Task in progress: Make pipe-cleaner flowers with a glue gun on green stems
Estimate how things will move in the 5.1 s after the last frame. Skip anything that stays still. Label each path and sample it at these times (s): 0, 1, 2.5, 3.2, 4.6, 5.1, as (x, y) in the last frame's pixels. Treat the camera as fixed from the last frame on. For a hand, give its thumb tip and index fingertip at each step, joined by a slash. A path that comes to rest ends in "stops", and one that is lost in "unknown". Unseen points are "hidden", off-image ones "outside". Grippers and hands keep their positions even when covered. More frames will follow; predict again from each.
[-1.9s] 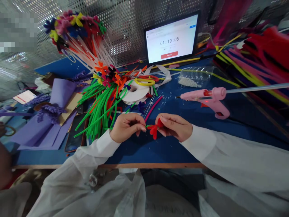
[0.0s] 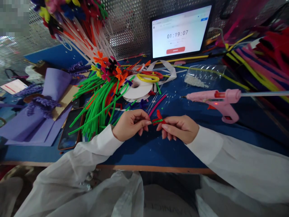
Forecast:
left hand: (152, 121)/(148, 123) (150, 123)/(153, 123) (155, 126)/(157, 122) (156, 127)/(157, 125) stops
right hand: (161, 125)/(158, 130) (160, 127)/(158, 131) (159, 130)/(158, 135) (160, 131)/(159, 137) (158, 129)/(158, 135) (161, 124)/(158, 134)

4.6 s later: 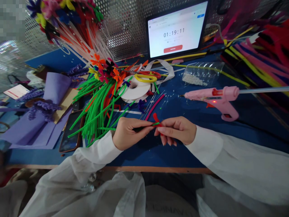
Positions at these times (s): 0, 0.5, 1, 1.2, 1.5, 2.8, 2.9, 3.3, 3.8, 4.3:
red pipe-cleaner flower on green stem: (157, 124) (157, 124) (160, 124) (152, 121) (137, 119) (125, 116) (125, 117) stops
left hand: (152, 128)/(155, 126) (152, 128)/(154, 125) (155, 129)/(157, 125) (149, 126)/(151, 121) (136, 123)/(137, 117) (124, 120)/(130, 114) (124, 120)/(130, 115) (125, 121)/(132, 117) (124, 121)/(130, 116) (124, 123)/(131, 118)
right hand: (156, 129)/(156, 135) (158, 124)/(156, 134) (158, 134)/(160, 120) (151, 131)/(154, 119) (135, 126)/(142, 121) (114, 124)/(129, 120) (114, 124)/(131, 122) (116, 124)/(136, 125) (116, 125)/(133, 120) (117, 127)/(132, 124)

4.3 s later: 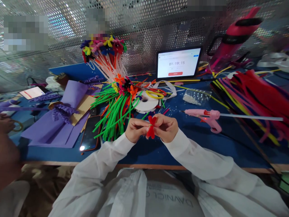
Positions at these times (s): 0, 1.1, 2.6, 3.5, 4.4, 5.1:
red pipe-cleaner flower on green stem: (152, 127) (154, 114) (154, 118) (154, 122) (154, 122) (154, 125)
left hand: (149, 130)/(151, 126) (150, 117)/(153, 117) (152, 122)/(152, 123) (152, 126)/(153, 125) (152, 127)/(152, 127) (152, 130)/(153, 129)
right hand: (150, 132)/(157, 130) (155, 114)/(158, 118) (153, 118)/(156, 121) (151, 123)/(157, 124) (152, 124)/(156, 123) (151, 127)/(159, 128)

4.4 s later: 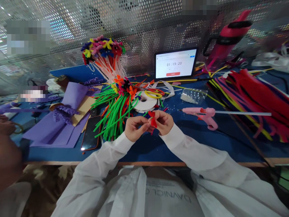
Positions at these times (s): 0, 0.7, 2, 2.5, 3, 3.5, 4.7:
red pipe-cleaner flower on green stem: (153, 121) (152, 122) (151, 122) (153, 122) (152, 125) (151, 126) (151, 130)
left hand: (150, 125)/(151, 125) (151, 128)/(152, 127) (150, 127)/(151, 124) (151, 124)/(151, 131) (152, 126)/(152, 137) (150, 127)/(152, 136) (148, 133)/(152, 142)
right hand: (151, 122)/(155, 121) (150, 125)/(157, 126) (149, 124)/(155, 124) (152, 122)/(157, 124) (153, 124)/(156, 129) (152, 124)/(156, 129) (151, 130)/(155, 134)

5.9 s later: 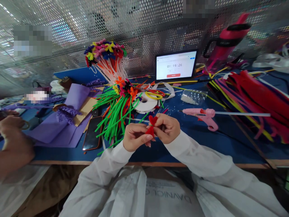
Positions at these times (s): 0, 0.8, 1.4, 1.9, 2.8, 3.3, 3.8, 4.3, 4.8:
red pipe-cleaner flower on green stem: (152, 127) (189, 105) (188, 107) (193, 111) (194, 109) (201, 107) (189, 109) (187, 109) (186, 111)
left hand: (150, 137)/(154, 136) (144, 126)/(148, 120) (148, 131)/(152, 126) (158, 140)/(165, 139) (159, 141)/(161, 145) (166, 134)/(170, 128) (178, 116)/(171, 125) (170, 123)/(167, 131) (153, 138)/(150, 144)
right hand: (151, 127)/(156, 130) (208, 98)/(201, 99) (203, 96)/(199, 96) (220, 92)/(209, 94) (218, 92)/(206, 94) (224, 93)/(216, 92) (199, 97)/(193, 101) (200, 97)/(195, 99) (204, 96)/(197, 98)

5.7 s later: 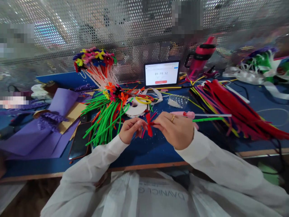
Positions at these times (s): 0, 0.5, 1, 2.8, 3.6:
red pipe-cleaner flower on green stem: (154, 124) (145, 131) (146, 130) (153, 125) (153, 125)
pink glue gun: (185, 115) (185, 115) (185, 115) (186, 120) (173, 125)
small red pipe-cleaner piece: hidden hidden hidden (139, 130) (137, 122)
left hand: (142, 121)/(146, 124) (146, 131)/(144, 132) (141, 126)/(141, 126) (140, 126)/(139, 127) (136, 123)/(136, 121)
right hand: (155, 122)/(154, 125) (147, 132)/(150, 133) (148, 132)/(150, 134) (176, 128)/(177, 129) (169, 132)/(169, 129)

